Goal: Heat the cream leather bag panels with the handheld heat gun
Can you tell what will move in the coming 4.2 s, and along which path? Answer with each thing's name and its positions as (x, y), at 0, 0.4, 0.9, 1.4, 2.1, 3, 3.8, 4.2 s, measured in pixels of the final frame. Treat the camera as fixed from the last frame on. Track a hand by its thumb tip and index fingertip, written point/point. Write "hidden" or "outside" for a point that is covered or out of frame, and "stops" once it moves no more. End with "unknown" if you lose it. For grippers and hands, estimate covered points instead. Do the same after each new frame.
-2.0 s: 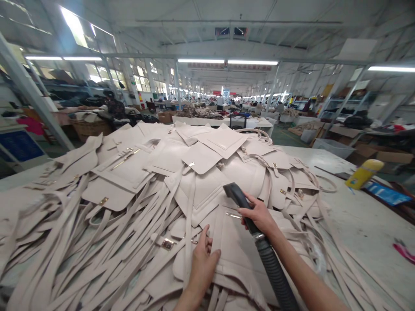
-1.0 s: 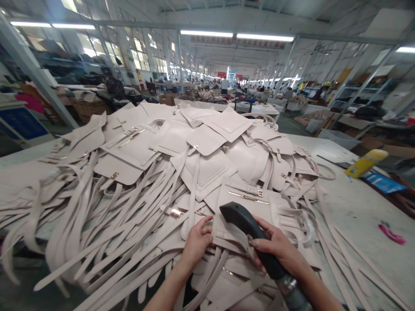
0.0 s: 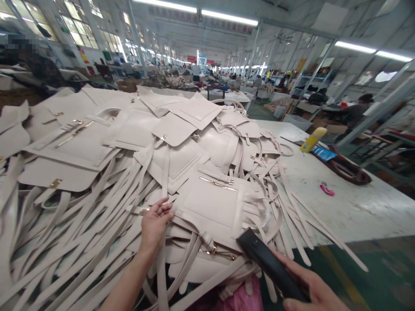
black handheld heat gun with hose: (271, 266) (247, 240) (271, 260) (254, 210) (230, 199) (244, 207) (244, 196) (262, 205)
cream leather bag panel with straps: (211, 204) (209, 202) (205, 205) (190, 226) (196, 227) (196, 226) (195, 225) (200, 222)
left hand: (176, 211)/(169, 198) (176, 206)/(169, 194) (167, 211)/(160, 197) (157, 225)/(155, 211) (203, 190)/(209, 187) (217, 193)/(217, 198) (213, 186)/(218, 186) (227, 193)/(234, 190)
right hand: (286, 304)/(263, 252) (259, 266)/(246, 225) (291, 285)/(270, 235) (254, 214)/(245, 196) (230, 205)/(229, 185) (243, 218)/(245, 197) (240, 203)/(241, 183) (259, 207)/(258, 192)

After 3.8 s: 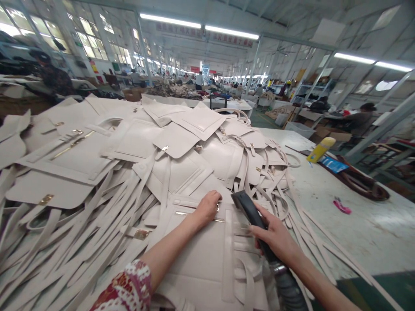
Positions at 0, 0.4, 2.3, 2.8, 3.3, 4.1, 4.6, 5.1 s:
black handheld heat gun with hose: (254, 219) (275, 230) hidden (260, 286) outside (182, 269) (153, 237) (164, 252)
cream leather bag panel with straps: (198, 251) (204, 247) (216, 245) (214, 240) (220, 248) (218, 247) (213, 251) (215, 247)
left hand: (217, 203)/(223, 203) (234, 211)/(241, 208) (213, 271)/(222, 248) (218, 293)/(221, 252) outside (148, 233)/(151, 220) (145, 238)/(147, 219) (146, 239)/(152, 225)
right hand: (251, 228)/(250, 202) (274, 235)/(270, 213) unknown

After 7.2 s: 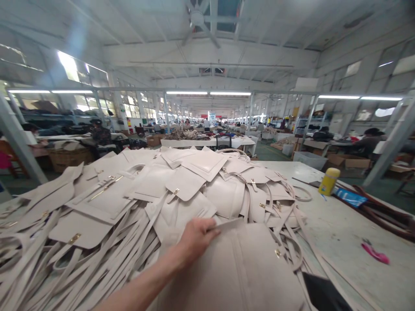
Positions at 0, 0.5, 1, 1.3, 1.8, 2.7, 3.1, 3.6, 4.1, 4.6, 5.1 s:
black handheld heat gun with hose: hidden hidden outside outside (284, 245) outside outside outside outside outside outside
cream leather bag panel with straps: (233, 268) (198, 161) (188, 216) stops
cream leather bag panel with straps: hidden (267, 284) (267, 284) (267, 284) (271, 280) outside outside outside outside outside (254, 309)
left hand: (218, 230)/(210, 239) (217, 180)/(219, 168) (213, 273)/(224, 267) (249, 288)/(262, 280) (272, 304)/(273, 285) (274, 301)/(284, 300) outside outside outside outside (201, 262)/(205, 251)

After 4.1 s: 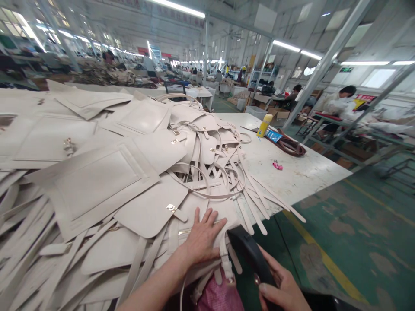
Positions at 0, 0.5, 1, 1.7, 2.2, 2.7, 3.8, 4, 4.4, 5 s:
black handheld heat gun with hose: (254, 261) (247, 244) (237, 239) (175, 261) (208, 248) hidden (242, 219) (236, 228) (210, 249) (212, 247)
cream leather bag panel with straps: (204, 226) (197, 230) (194, 226) (194, 226) (196, 224) (205, 248) (209, 253) (212, 255) (203, 261) (204, 264)
left hand: (223, 253)/(227, 220) (222, 264)/(220, 224) (139, 213)/(147, 202) (133, 201)/(143, 199) (171, 181)/(171, 184) (182, 208)/(187, 207) (169, 219)/(162, 220) (181, 217)/(173, 217) (172, 228)/(173, 228) (171, 231)/(176, 229)
right hand: (262, 283)/(255, 244) (245, 259)/(246, 230) (236, 255)/(241, 228) (183, 291)/(174, 244) (213, 279)/(207, 239) unknown

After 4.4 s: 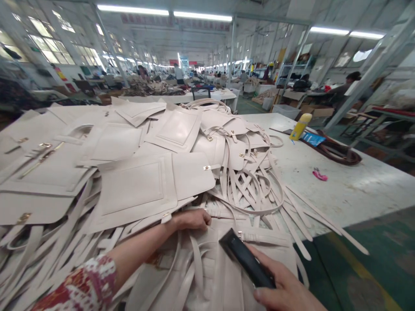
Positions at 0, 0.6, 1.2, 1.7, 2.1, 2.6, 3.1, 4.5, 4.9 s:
black handheld heat gun with hose: (248, 263) (249, 261) (296, 234) (283, 250) (272, 263) (257, 280) (253, 273) (292, 246) (306, 251)
cream leather bag panel with straps: (237, 272) (237, 275) (244, 257) (219, 23) (223, 208) (221, 208) (220, 208) (215, 211) (215, 209)
left hand: (205, 231)/(206, 231) (204, 234)/(208, 232) (226, 227)/(221, 225) (325, 16)/(283, 62) (227, 239)/(234, 231) (214, 242)/(226, 222) (213, 235)/(215, 222) (219, 234)/(215, 217) (221, 234)/(214, 212)
right hand: (258, 296)/(240, 245) (257, 284)/(243, 238) (299, 254)/(295, 219) unknown

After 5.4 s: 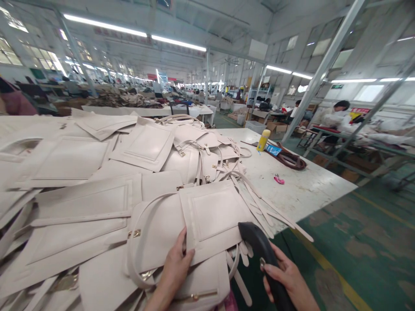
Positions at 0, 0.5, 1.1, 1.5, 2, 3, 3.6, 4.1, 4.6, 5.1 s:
black handheld heat gun with hose: (265, 253) (249, 212) (227, 230) (202, 207) (213, 205) (212, 208) (212, 249) (211, 245) (239, 240) hidden
cream leather bag panel with straps: (188, 227) (190, 236) (190, 235) (190, 242) (198, 243) (198, 242) (197, 239) (197, 241) (195, 240) (196, 236)
left hand: (193, 249)/(188, 227) (189, 265)/(189, 236) (182, 231)/(186, 215) (184, 237)/(189, 218) (195, 237)/(199, 227) (207, 266)/(204, 250) (218, 286)/(210, 265) outside/(214, 285) (197, 266)/(193, 267) (209, 252)/(207, 254)
right hand: (267, 261)/(267, 240) (243, 209)/(244, 201) (226, 239)/(225, 214) (198, 209)/(195, 198) (207, 211)/(207, 189) (207, 208)/(207, 201) (211, 260)/(206, 230) (209, 258)/(205, 228) (234, 255)/(238, 225) unknown

